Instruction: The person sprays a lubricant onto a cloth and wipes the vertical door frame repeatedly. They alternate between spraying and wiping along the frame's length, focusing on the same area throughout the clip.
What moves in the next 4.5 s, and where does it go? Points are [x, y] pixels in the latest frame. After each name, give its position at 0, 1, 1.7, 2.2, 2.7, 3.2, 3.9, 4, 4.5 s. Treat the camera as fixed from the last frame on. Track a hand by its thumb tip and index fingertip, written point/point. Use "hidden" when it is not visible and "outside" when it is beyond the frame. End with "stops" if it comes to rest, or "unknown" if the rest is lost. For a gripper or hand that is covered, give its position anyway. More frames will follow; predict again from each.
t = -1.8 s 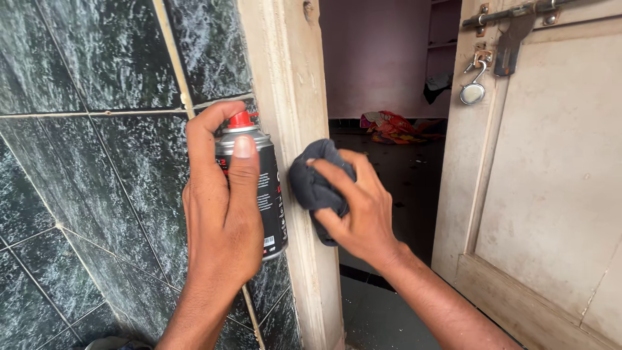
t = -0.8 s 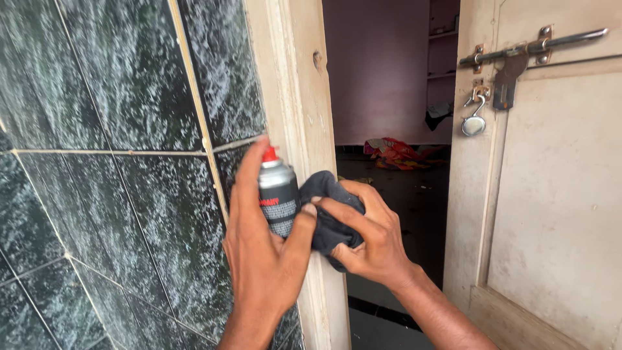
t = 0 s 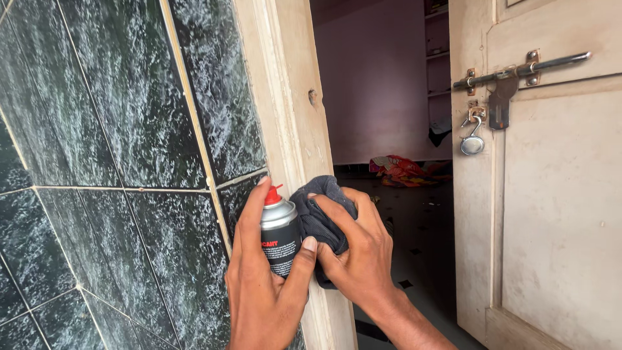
black lubricant spray can with red nozzle: [280, 245] [263, 224] [267, 230] [261, 234] [251, 243] [289, 240] [300, 253] stops
dark grey cloth: [324, 220] [319, 178] [316, 171] [308, 181] [306, 208] [350, 208] [342, 231] [346, 227] [350, 226]
left hand: [306, 239]/[261, 183] [297, 219]/[238, 156] [299, 228]/[244, 160] [288, 232]/[232, 169] [281, 235]/[220, 178] [310, 242]/[271, 180] [321, 248]/[288, 199] stops
right hand: [319, 241]/[317, 197] [312, 161]/[333, 131] [307, 177]/[316, 133] [306, 200]/[299, 149] [311, 242]/[286, 197] [343, 201]/[354, 171] [337, 248]/[341, 214] [343, 239]/[345, 202] [344, 231]/[348, 197]

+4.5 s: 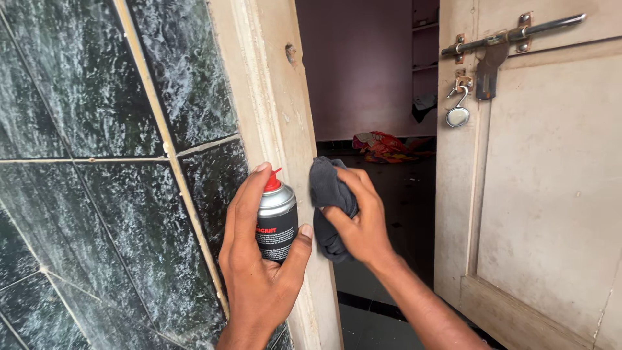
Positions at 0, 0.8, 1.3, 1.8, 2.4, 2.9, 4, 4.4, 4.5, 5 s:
black lubricant spray can with red nozzle: [276, 230] [277, 235] [275, 239] [263, 238] [219, 243] [240, 237] [276, 247] [275, 249] [274, 249] [243, 230]
dark grey cloth: [332, 202] [332, 205] [327, 213] [314, 220] [288, 228] [328, 212] [332, 197] [337, 222] [338, 198] [328, 222]
left hand: [300, 228]/[262, 170] [300, 236]/[267, 178] [295, 240]/[261, 185] [286, 239]/[242, 177] [248, 250]/[200, 167] [270, 241]/[216, 169] [303, 247]/[256, 185] [299, 248]/[258, 191] [301, 250]/[258, 192] [278, 232]/[221, 167]
right hand: [325, 207]/[330, 171] [324, 208]/[328, 173] [324, 219]/[329, 181] [308, 234]/[307, 199] [289, 255]/[268, 211] [326, 228]/[325, 189] [325, 198]/[328, 172] [333, 219]/[334, 194] [328, 202]/[333, 176] [328, 242]/[325, 195]

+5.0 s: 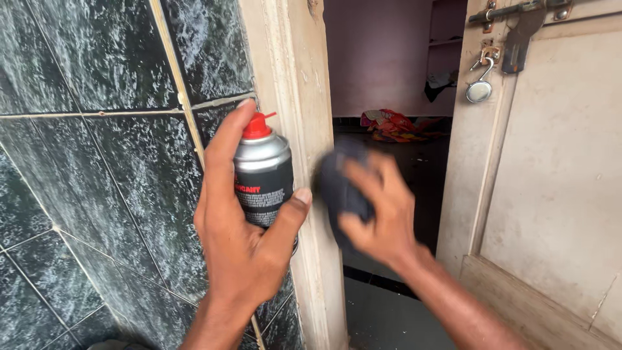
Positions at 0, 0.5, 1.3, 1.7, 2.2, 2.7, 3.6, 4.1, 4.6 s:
black lubricant spray can with red nozzle: [264, 187] [249, 189] [270, 201] [285, 200] [285, 207] [253, 205] [264, 208] [286, 203] [294, 209]
dark grey cloth: [346, 190] [317, 201] [326, 230] [342, 216] [342, 229] [321, 189] [333, 204] [345, 212] [347, 234]
left hand: [300, 192]/[244, 116] [282, 190]/[220, 122] [299, 200]/[247, 127] [309, 203]/[263, 133] [313, 207]/[266, 140] [290, 209]/[236, 131] [300, 215]/[256, 132] [312, 210]/[278, 144] [314, 211]/[287, 149]
right hand: [344, 210]/[345, 161] [322, 235]/[299, 195] [329, 259]/[320, 216] [344, 223]/[346, 181] [346, 236]/[345, 192] [325, 223]/[309, 171] [353, 236]/[331, 196] [341, 216]/[354, 182] [345, 232]/[353, 202]

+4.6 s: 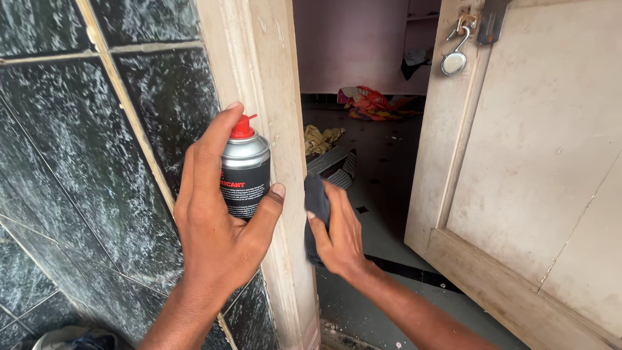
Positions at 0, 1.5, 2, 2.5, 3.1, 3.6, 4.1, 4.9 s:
black lubricant spray can with red nozzle: [245, 185] [238, 189] [236, 176] [243, 180] [256, 181] [257, 186] [256, 189] [265, 194]
dark grey cloth: [316, 214] [294, 220] [296, 213] [302, 258] [300, 231] [300, 226] [322, 239] [318, 230]
left hand: [271, 187]/[233, 110] [275, 189]/[223, 113] [275, 179]/[217, 109] [279, 187]/[226, 110] [281, 188]/[243, 122] [281, 189]/[246, 127] [285, 191]/[251, 124] [285, 206]/[267, 133]
right hand: [314, 212]/[323, 179] [294, 250]/[297, 207] [294, 244]/[284, 217] [324, 275]/[288, 272] [303, 250]/[284, 227] [300, 249]/[284, 227] [338, 257]/[314, 230] [317, 226]/[327, 189]

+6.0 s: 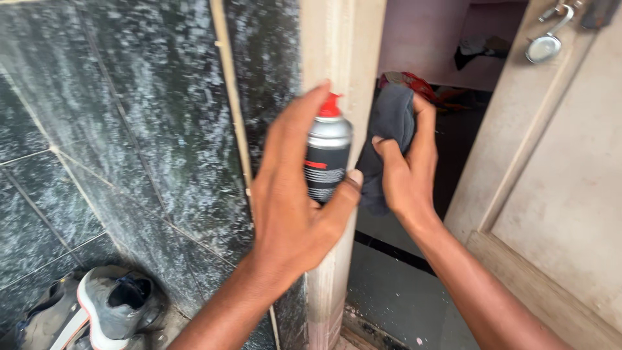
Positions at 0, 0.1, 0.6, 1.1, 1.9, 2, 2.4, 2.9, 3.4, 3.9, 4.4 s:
dark grey cloth: [389, 141] [380, 124] [369, 137] [372, 133] [381, 135] [379, 133] [384, 166] [376, 164] [379, 164] [374, 191] [376, 179]
left hand: [344, 179]/[316, 94] [346, 179]/[318, 95] [347, 168]/[308, 76] [347, 167]/[310, 74] [348, 169]/[302, 76] [349, 168]/[301, 75] [353, 168]/[308, 77] [360, 169]/[316, 74] [364, 166]/[317, 76] [357, 171]/[317, 73] [353, 175]/[311, 76]
right hand: [379, 144]/[402, 98] [374, 150]/[394, 97] [364, 160]/[376, 107] [371, 148]/[385, 88] [374, 132]/[387, 73] [372, 130]/[386, 72] [374, 160]/[373, 121] [370, 152]/[383, 107] [374, 151]/[378, 114] [371, 184]/[383, 140] [372, 168]/[388, 125]

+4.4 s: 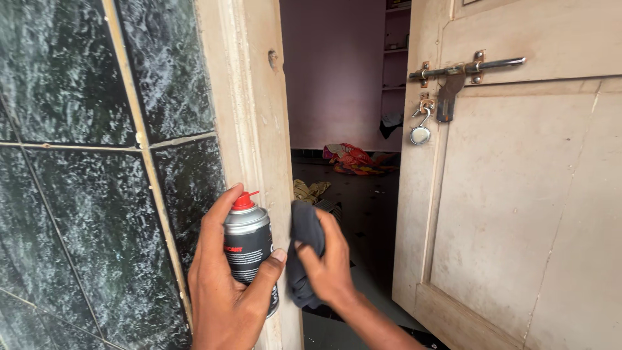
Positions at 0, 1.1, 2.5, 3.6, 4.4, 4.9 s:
black lubricant spray can with red nozzle: [249, 252] [216, 205] [180, 37] [213, 66] outside outside
dark grey cloth: [306, 251] [286, 170] [253, 24] [293, 13] outside outside
left hand: [276, 256]/[237, 191] [252, 206]/[190, 135] [218, 52]/outside [244, 80]/outside outside outside
right hand: [302, 242]/[309, 207] [276, 185]/[274, 127] [251, 38]/outside outside outside outside

